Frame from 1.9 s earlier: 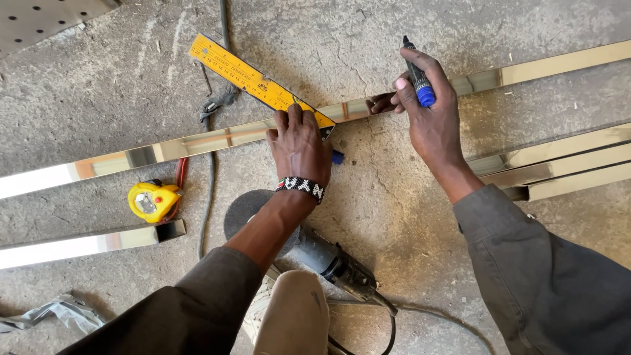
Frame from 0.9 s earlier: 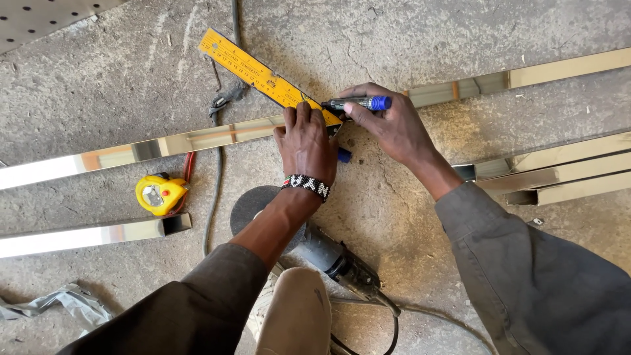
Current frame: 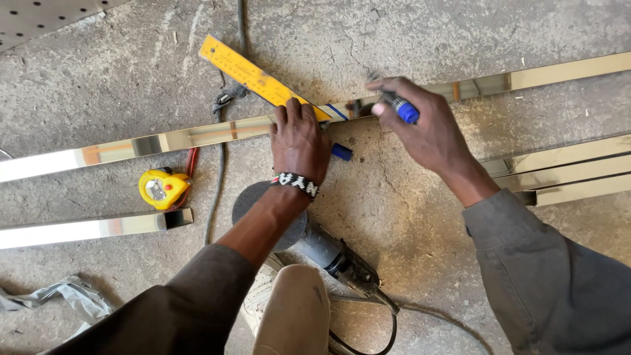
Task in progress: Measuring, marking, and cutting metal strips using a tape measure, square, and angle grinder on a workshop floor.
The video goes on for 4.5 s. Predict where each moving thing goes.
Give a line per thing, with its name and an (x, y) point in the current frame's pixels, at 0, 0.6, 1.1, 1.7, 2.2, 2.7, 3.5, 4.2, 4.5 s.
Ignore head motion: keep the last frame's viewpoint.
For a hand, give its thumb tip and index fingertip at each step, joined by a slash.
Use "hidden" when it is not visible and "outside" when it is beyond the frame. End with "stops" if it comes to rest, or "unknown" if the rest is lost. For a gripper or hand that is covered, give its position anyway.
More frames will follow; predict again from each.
yellow try square: (266, 87) (214, 80) (217, 95) (217, 83) (88, 72) (51, 79) stops
blue marker pen: (394, 101) (393, 89) (400, 104) (389, 86) (316, 116) (334, 110) (324, 135) (305, 169) (310, 164)
blue marker cap: (341, 152) (341, 152) (341, 152) (341, 152) (341, 152) (341, 152) (280, 118) (285, 163) (282, 144)
long shiny metal tube: (340, 111) (319, 120) (315, 128) (309, 117) (298, 121) stops
yellow tape measure: (163, 188) (163, 188) (163, 188) (163, 188) (163, 188) (175, 173) (166, 184) stops
left hand: (313, 137)/(307, 119) (245, 148)/(237, 113) (232, 154)/(246, 133) (231, 141)/(235, 121) (81, 121)/(29, 114) (203, 178)/(168, 161) (287, 138)/(281, 121) (274, 180)/(281, 169) (264, 154)/(275, 149)
right hand: (379, 111)/(372, 95) (389, 117)/(381, 104) (391, 128)/(390, 119) (366, 133)/(365, 93) (313, 146)/(325, 130) (333, 138)/(334, 115) (298, 161)/(307, 142) (296, 170)/(296, 172) (297, 155)/(293, 171)

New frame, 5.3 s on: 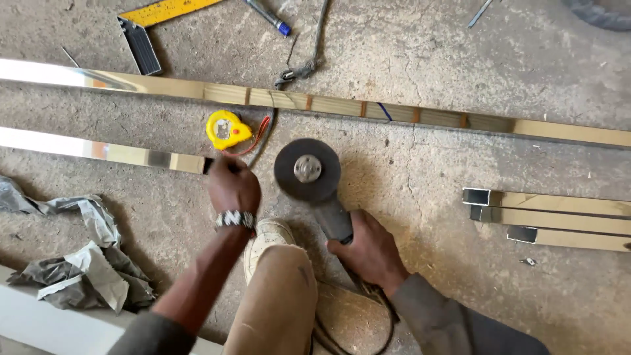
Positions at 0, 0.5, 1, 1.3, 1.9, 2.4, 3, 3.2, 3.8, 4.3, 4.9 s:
blue marker cap: (279, 46) outside stops
long shiny metal tube: (355, 108) (355, 108) (355, 108) (359, 109) (359, 115) (354, 113) (347, 113) (346, 113) (343, 111) stops
angle grinder: (332, 217) (436, 161) (458, 146) (507, 144) (486, 137) (477, 129) (468, 127) (465, 122) (459, 116) (446, 104) (451, 109)
left hand: (242, 169)/(249, 173) (470, 293)/(460, 237) (444, 241)/(439, 226) (328, 140)/(336, 111) (280, 116)/(299, 102) (280, 118)/(298, 103) (283, 117)/(299, 102) (283, 117)/(299, 102) (283, 118)/(299, 102) (285, 115)/(298, 103) (286, 114)/(298, 103)
right hand: (328, 241)/(342, 230) (444, 144)/(409, 148) (451, 128)/(438, 130) (485, 133)/(477, 117) (450, 124)/(477, 90) (441, 121)/(470, 87) (433, 113)/(460, 75) (426, 109)/(459, 73) (423, 105)/(452, 66) (407, 95)/(439, 52) (417, 104)/(447, 65)

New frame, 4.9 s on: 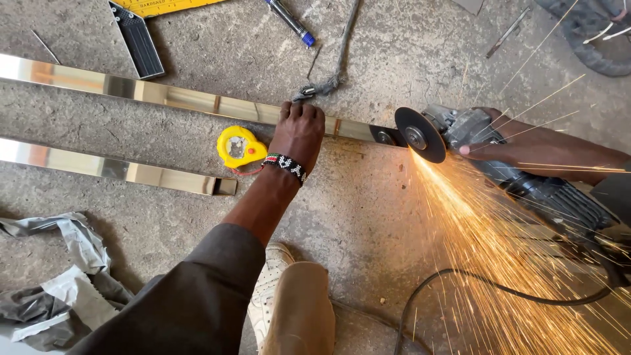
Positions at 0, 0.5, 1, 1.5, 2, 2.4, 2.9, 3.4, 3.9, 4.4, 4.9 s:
long shiny metal tube: (361, 131) (363, 130) (370, 136) (375, 147) (377, 149) (402, 169) (420, 172) (419, 170) (415, 170) stops
angle grinder: (495, 158) (498, 166) (522, 203) (512, 235) (493, 233) (514, 257) (525, 262) (523, 257) (522, 249) (521, 238) (518, 243)
left hand: (304, 128)/(316, 116) (304, 127)/(316, 117) (304, 124)/(319, 116) (313, 149)/(317, 123) (306, 145)/(307, 140) (347, 164)/(357, 160) (347, 166)/(360, 161) (350, 164)/(361, 161) (346, 168)/(364, 157) (342, 169)/(363, 158) (341, 168)/(362, 161)
right hand: (463, 150)/(485, 105) (465, 151)/(477, 111) (486, 183)/(492, 140) (494, 212)/(510, 176) (487, 211)/(466, 207) (506, 230)/(498, 202) (518, 233)/(513, 211) (516, 229)/(512, 206) (514, 218)/(515, 197) (516, 211)/(506, 187) (512, 211)/(509, 190)

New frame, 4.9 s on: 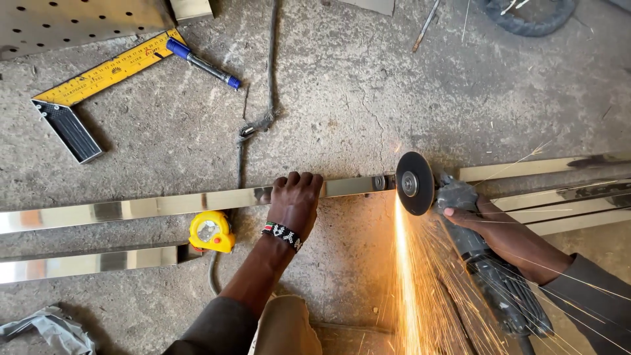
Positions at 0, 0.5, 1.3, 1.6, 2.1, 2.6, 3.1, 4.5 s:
long shiny metal tube: (362, 184) (361, 186) (360, 184) (359, 185) (360, 184) (363, 185) (370, 197) (367, 194)
angle grinder: (469, 239) (467, 238) (466, 239) (465, 238) (464, 235) (476, 270) (455, 290) (442, 277)
left hand: (298, 198)/(317, 185) (305, 195)/(318, 186) (302, 194)/(317, 188) (302, 194)/(317, 187) (301, 195)/(317, 186) (294, 200)/(316, 187) (308, 209)/(311, 194) (306, 206)/(314, 194)
right hand: (452, 211)/(454, 185) (450, 209)/(454, 182) (449, 214)/(454, 188) (450, 211)/(455, 184) (444, 208)/(443, 180) (474, 246)/(456, 239) (458, 265)/(439, 250) (451, 258)/(426, 241)

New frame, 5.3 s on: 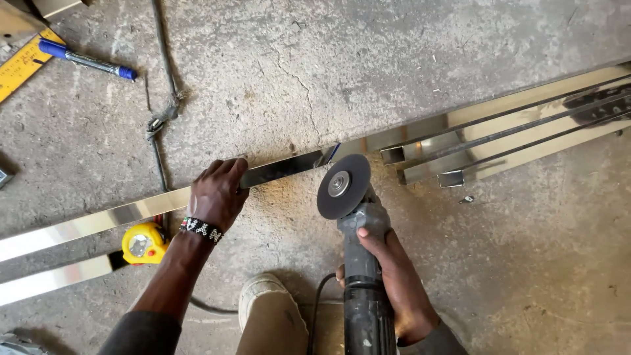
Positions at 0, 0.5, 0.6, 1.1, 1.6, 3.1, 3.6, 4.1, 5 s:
angle grinder: (362, 251) (358, 250) (358, 247) (364, 245) (367, 242) (363, 239) stops
right hand: (365, 230)/(358, 219) (359, 225)/(353, 217) (359, 224)/(356, 213) (366, 222)/(365, 207) (365, 220)/(365, 207) (362, 215)/(360, 201) (347, 210)/(348, 190) (358, 206)/(359, 201) (369, 207)/(372, 200)

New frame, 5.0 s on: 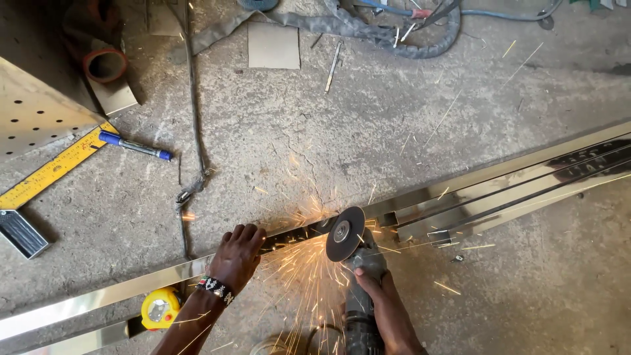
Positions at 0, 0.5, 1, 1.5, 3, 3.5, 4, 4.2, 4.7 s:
long shiny metal tube: (311, 231) (310, 209) (311, 227) (316, 218) stops
angle grinder: (362, 293) (406, 269) (421, 257) (423, 269) (394, 249) (397, 249) (398, 257) stops
left hand: (254, 254)/(262, 236) (254, 237)/(255, 215) (270, 251)/(260, 232) (267, 242)/(262, 234) (266, 238)/(267, 233) (268, 239)/(268, 233) (267, 241)/(267, 235) (262, 242)/(267, 233) (255, 244)/(267, 232)
right hand: (369, 265)/(371, 258) (401, 250)/(397, 225) (407, 237)/(406, 213) (402, 250)/(402, 219) (359, 233)/(398, 207) (362, 234)/(397, 206) (382, 247)/(401, 217) (385, 245)/(401, 213) (381, 239)/(384, 207)

